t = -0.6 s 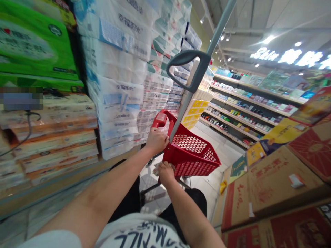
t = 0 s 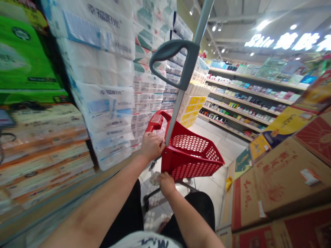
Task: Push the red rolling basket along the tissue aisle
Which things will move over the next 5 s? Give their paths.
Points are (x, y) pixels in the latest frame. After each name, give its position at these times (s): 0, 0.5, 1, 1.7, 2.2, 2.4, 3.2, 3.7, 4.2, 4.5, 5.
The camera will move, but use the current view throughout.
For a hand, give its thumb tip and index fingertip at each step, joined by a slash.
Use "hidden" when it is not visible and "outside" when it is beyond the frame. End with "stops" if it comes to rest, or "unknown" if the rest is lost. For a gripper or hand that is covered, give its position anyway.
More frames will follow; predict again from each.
red shopping cart: (187, 153) (187, 151) (186, 154) (190, 159) (191, 160) (193, 161) (198, 165) (195, 162) (187, 156) (181, 152) (178, 144)
crumpled beige cleaning rag: (155, 178) (158, 177) (156, 165) (165, 166) (175, 158) (180, 156) (171, 152) (196, 167) (189, 162) (183, 159) (181, 154)
left hand: (164, 142)/(162, 145) (164, 141)/(162, 144) (164, 141)/(162, 145) (167, 145)/(164, 149) (168, 147)/(165, 151) (169, 150)/(166, 152) (166, 137)/(163, 141) (165, 136)/(162, 139) (158, 132)/(155, 136) (151, 130)/(149, 135) (150, 127)/(148, 132)
right hand: (160, 181)/(157, 180) (163, 178)/(159, 176) (162, 166)/(158, 164) (173, 164)/(169, 159) (183, 160)/(180, 152) (187, 159)/(184, 156) (178, 157)/(177, 148) (206, 175)/(202, 165) (199, 168)/(195, 159) (193, 164)/(189, 155) (189, 159)/(184, 152)

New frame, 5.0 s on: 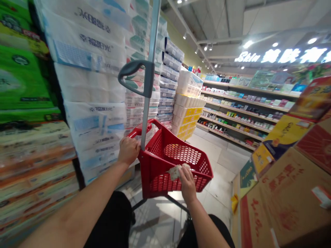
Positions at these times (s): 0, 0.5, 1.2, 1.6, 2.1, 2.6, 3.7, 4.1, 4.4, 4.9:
red shopping cart: (171, 161) (173, 158) (175, 158) stops
crumpled beige cleaning rag: (175, 172) (158, 176) (163, 175) (173, 175) (176, 173) (180, 179) (190, 176) (187, 174) (182, 173) (181, 175)
left hand: (140, 143)/(138, 149) (142, 141)/(140, 147) (143, 141)/(141, 145) (144, 141)/(142, 145) stops
right hand: (184, 178)/(178, 170) (167, 176)/(163, 171) (169, 178)/(165, 174) (179, 177)/(174, 172) (183, 175)/(178, 170) (186, 177)/(182, 173) (194, 177)/(193, 171) (192, 174)/(191, 169) (187, 174)/(184, 170) (186, 172)/(182, 170)

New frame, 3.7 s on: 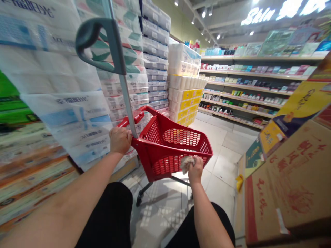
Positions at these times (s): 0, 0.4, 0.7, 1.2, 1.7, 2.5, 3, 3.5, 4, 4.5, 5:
red shopping cart: (169, 147) (169, 147) (170, 146) (170, 145) (168, 145) (168, 144) (166, 147) (163, 150) (163, 151) (165, 150) (164, 153)
crumpled beige cleaning rag: (186, 163) (182, 161) (176, 161) (175, 162) (176, 162) (161, 161) (148, 149) (150, 153) (154, 151) (158, 150) (153, 147)
left hand: (131, 132)/(129, 137) (131, 132)/(129, 137) (131, 132)/(130, 137) (131, 131)/(130, 136) (132, 132)/(130, 137) (132, 131)/(130, 136) (131, 132)/(130, 137) (128, 134)/(129, 135) (155, 149)/(157, 140) (154, 147)/(155, 145) (148, 154)/(156, 144)
right hand: (190, 163)/(189, 158) (188, 161)/(186, 156) (181, 161)/(178, 157) (181, 159)/(177, 158) (181, 165)/(177, 159) (166, 164)/(161, 157) (157, 150)/(153, 141) (153, 151)/(152, 145) (156, 152)/(151, 147) (169, 150)/(171, 150) (159, 157)/(165, 161)

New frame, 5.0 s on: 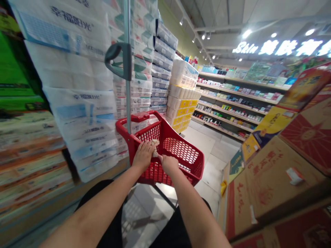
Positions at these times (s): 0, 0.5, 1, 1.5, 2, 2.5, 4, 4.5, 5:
red shopping cart: (163, 153) (172, 152) (179, 152) (179, 152) (179, 152) (178, 150) stops
crumpled beige cleaning rag: (155, 147) (154, 142) (164, 149) (166, 151) (161, 157) (158, 152) hidden (167, 158) (165, 157)
left hand: (150, 153)/(157, 144) (150, 150)/(152, 140) (165, 159)/(165, 151) (168, 159)/(167, 151) (164, 160)/(164, 155) (163, 158)/(161, 153) unknown
right hand: (160, 156)/(164, 161) (167, 160)/(167, 160) (177, 163)/(172, 149) (176, 161)/(172, 149) (176, 162)/(171, 149) (176, 161)/(171, 149) (174, 160)/(171, 148) (173, 158)/(172, 150) (185, 161)/(184, 165)

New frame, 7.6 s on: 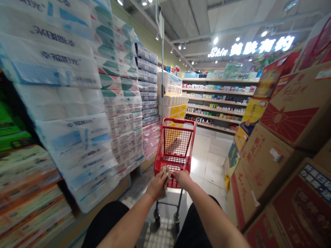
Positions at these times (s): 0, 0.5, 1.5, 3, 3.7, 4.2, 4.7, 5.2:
red shopping cart: (174, 156) (175, 154) (175, 154) (174, 156) (172, 157) (169, 157) (167, 164) (160, 161)
crumpled beige cleaning rag: (165, 178) (164, 186) (170, 192) (173, 188) (169, 181) (170, 185) (171, 183) (173, 181)
left hand: (163, 184)/(168, 177) (164, 179)/(166, 181) (172, 183)/(174, 184) (172, 194)/(174, 196) (169, 174)/(172, 170) (169, 177)/(170, 171) (173, 187)/(167, 193) (179, 171)/(177, 176)
right hand: (175, 176)/(175, 179) (174, 170)/(174, 175) (175, 170)/(175, 177) (174, 177)/(175, 175) (171, 176)/(170, 178) (167, 171)/(166, 171) unknown

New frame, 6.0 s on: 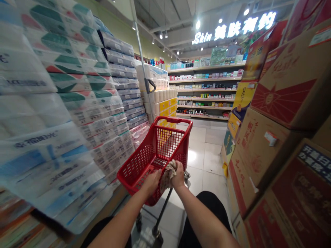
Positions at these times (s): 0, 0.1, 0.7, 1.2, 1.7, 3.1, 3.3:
red shopping cart: (156, 160) (157, 159) (164, 151) (172, 144) (173, 143) stops
crumpled beige cleaning rag: (169, 173) (168, 171) (164, 158) (170, 158) (179, 153) (185, 155) (187, 151)
right hand: (172, 168)/(173, 161) (172, 166)/(172, 162) (165, 162)/(164, 155) (174, 155)/(172, 152) (181, 154)/(179, 150) (187, 151)/(187, 148) (189, 150)/(189, 146)

